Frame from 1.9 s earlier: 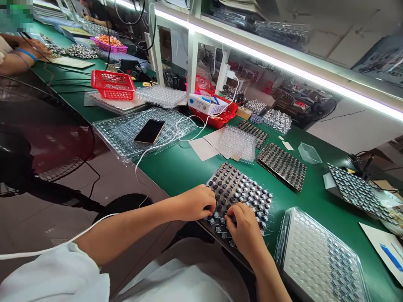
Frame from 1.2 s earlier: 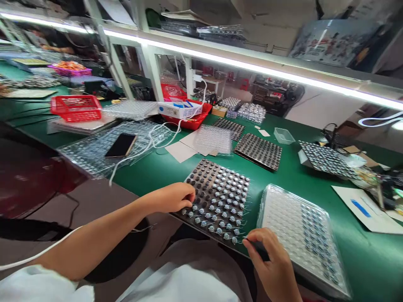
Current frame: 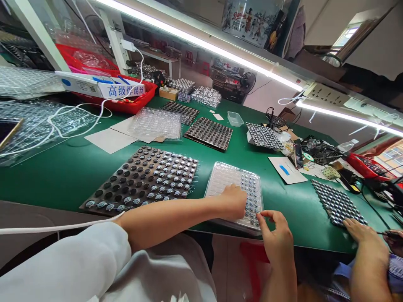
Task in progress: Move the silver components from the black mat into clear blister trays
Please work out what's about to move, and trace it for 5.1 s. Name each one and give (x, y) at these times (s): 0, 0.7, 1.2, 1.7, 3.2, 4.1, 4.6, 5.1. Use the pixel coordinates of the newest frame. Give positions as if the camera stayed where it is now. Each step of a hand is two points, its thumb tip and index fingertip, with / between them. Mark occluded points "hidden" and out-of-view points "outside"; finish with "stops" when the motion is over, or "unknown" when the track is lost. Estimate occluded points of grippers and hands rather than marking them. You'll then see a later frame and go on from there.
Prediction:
small round silver component: hidden (132, 204) (130, 202) (149, 210) hidden hidden hidden hidden
small round silver component: hidden hidden hidden hidden hidden (74, 206) (75, 206) (61, 186)
left hand: (245, 213)/(243, 207) (81, 195)/(91, 192) (123, 202)/(122, 201) (118, 202)/(119, 203) (233, 192)/(233, 184) (74, 205)/(83, 202) (72, 208)/(85, 205) (53, 189)/(66, 188)
right hand: (260, 215)/(262, 216) (134, 203)/(134, 201) (133, 200)/(132, 202) (153, 211)/(151, 212) (259, 223)/(260, 218) (97, 208)/(101, 207) (98, 211)/(97, 209) (95, 210)/(94, 213)

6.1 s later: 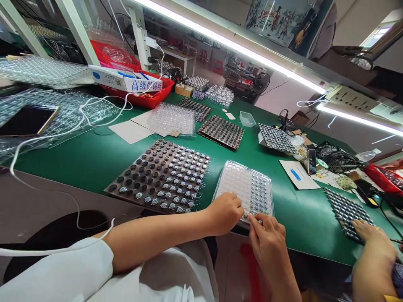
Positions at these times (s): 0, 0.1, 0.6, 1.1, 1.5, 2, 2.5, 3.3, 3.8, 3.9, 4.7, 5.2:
small round silver component: hidden hidden hidden (115, 187) (115, 189) (156, 178) (241, 204) hidden hidden hidden hidden hidden
small round silver component: hidden hidden hidden (131, 196) (127, 199) (238, 213) (248, 210) hidden hidden hidden hidden hidden
small round silver component: hidden hidden hidden hidden hidden hidden hidden hidden (142, 200) (141, 200) (173, 160) (247, 198)
small round silver component: hidden hidden hidden hidden hidden hidden hidden hidden (149, 203) (148, 203) (187, 209) (247, 205)
left hand: (239, 215)/(236, 216) (237, 219)/(237, 218) (155, 184)/(165, 177) (112, 192)/(121, 185) (114, 190)/(122, 187) (148, 183)/(156, 177) (241, 203)/(237, 205) (148, 184)/(161, 175) (139, 202)/(148, 196) (139, 203)/(146, 199) (170, 162)/(171, 158) (246, 199)/(241, 201)
right hand: (254, 227)/(249, 216) (257, 228)/(253, 218) (211, 212)/(213, 202) (132, 199)/(130, 196) (130, 199)/(128, 201) (240, 216)/(237, 212) (256, 216)/(248, 210) (204, 217)/(202, 208) (149, 205)/(150, 201) (149, 207)/(150, 200) (190, 210)/(189, 209) (251, 204)/(248, 207)

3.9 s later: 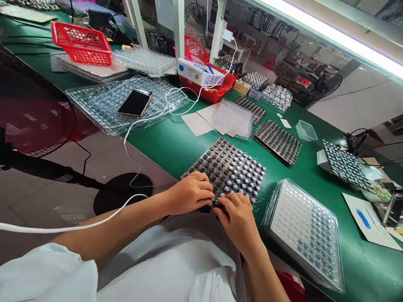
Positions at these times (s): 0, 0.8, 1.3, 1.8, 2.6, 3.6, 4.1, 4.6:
small round silver component: (212, 200) (258, 175) (314, 235) hidden hidden hidden hidden hidden
small round silver component: (216, 204) (261, 229) (312, 242) hidden hidden hidden hidden hidden
small round silver component: hidden hidden hidden hidden (227, 208) (313, 228) (311, 230) hidden
small round silver component: hidden hidden hidden hidden (232, 212) (321, 236) (328, 244) hidden
left hand: (212, 203)/(215, 199) (258, 178)/(254, 171) (313, 236)/(304, 234) (299, 246)/(314, 238) (225, 213)/(229, 210) (313, 230)/(311, 230) (312, 230)/(305, 230) (283, 209)/(294, 204)
right hand: (217, 208)/(217, 201) (264, 232)/(262, 230) (318, 244)/(312, 245) (333, 266)/(332, 253) (234, 215)/(230, 209) (326, 241)/(319, 238) (334, 256)/(324, 244) (321, 267)/(325, 256)

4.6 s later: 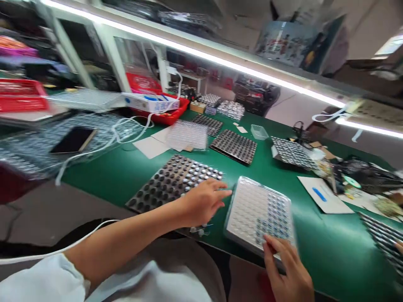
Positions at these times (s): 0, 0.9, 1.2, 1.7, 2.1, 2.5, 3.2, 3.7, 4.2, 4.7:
small round silver component: hidden hidden (189, 191) (263, 211) hidden hidden hidden hidden hidden hidden
small round silver component: hidden (183, 219) (254, 217) (269, 217) hidden hidden hidden hidden hidden hidden
small round silver component: hidden hidden hidden hidden hidden (182, 212) (178, 211) (241, 198) (261, 205) hidden
small round silver component: hidden hidden hidden hidden hidden (200, 224) (202, 226) (263, 208) hidden hidden
right hand: (262, 249)/(261, 236) (185, 222)/(185, 225) (254, 221)/(249, 219) (273, 222)/(267, 218) (271, 249)/(268, 234) (206, 229)/(201, 223) (210, 228)/(205, 227) (266, 209)/(263, 210) (281, 238)/(274, 223) (215, 246)/(210, 237)

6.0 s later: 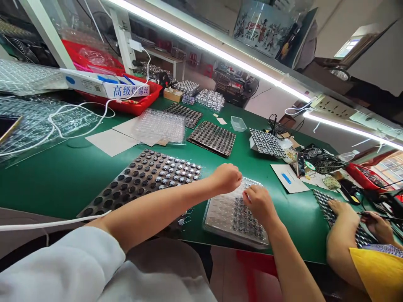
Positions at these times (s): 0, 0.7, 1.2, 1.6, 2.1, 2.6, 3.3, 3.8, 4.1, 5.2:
small round silver component: (241, 180) (240, 189) hidden hidden hidden hidden hidden hidden hidden hidden
small round silver component: hidden hidden (178, 212) (179, 211) (187, 211) (244, 187) (247, 187) (240, 190) (240, 191) hidden
small round silver component: hidden hidden hidden hidden hidden (177, 209) (178, 209) (178, 210) (177, 209) (241, 186)
left hand: (240, 180)/(236, 183) (232, 197)/(236, 193) (165, 177)/(169, 173) (164, 212)/(167, 204) (175, 214)/(172, 211) (176, 211)/(175, 211) (176, 210)/(176, 210) (177, 211)/(176, 215) (177, 208)/(176, 214) (240, 192)/(235, 192)
right hand: (246, 193)/(246, 197) (256, 209)/(250, 202) (200, 222)/(196, 215) (183, 213)/(182, 212) (192, 213)/(189, 214) (248, 189)/(245, 192) (252, 195)/(245, 190) (243, 194)/(239, 193) (242, 196)/(239, 196) (263, 235)/(258, 224)

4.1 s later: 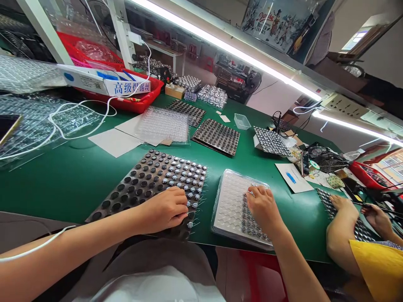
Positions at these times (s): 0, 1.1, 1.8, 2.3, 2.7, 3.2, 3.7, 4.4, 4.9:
small round silver component: (186, 212) (248, 187) hidden hidden hidden hidden hidden hidden hidden
small round silver component: hidden hidden (189, 228) (184, 229) (237, 211) (249, 187) hidden hidden hidden
small round silver component: hidden hidden hidden (154, 208) (161, 204) (162, 206) (195, 181) (249, 182) hidden
left hand: (186, 212)/(185, 217) (247, 193)/(242, 193) (170, 210)/(177, 204) (154, 214)/(158, 207) (160, 206)/(159, 208) (160, 206)/(163, 206) (195, 183)/(198, 184) (249, 185)/(243, 185) (237, 190)/(241, 182)
right hand: (250, 198)/(246, 197) (272, 238)/(267, 227) (206, 242)/(199, 236) (190, 229)/(184, 232) (240, 214)/(235, 212) (251, 186)/(249, 189) (261, 206)/(257, 196) (273, 237)/(271, 227) (265, 234)/(264, 223)

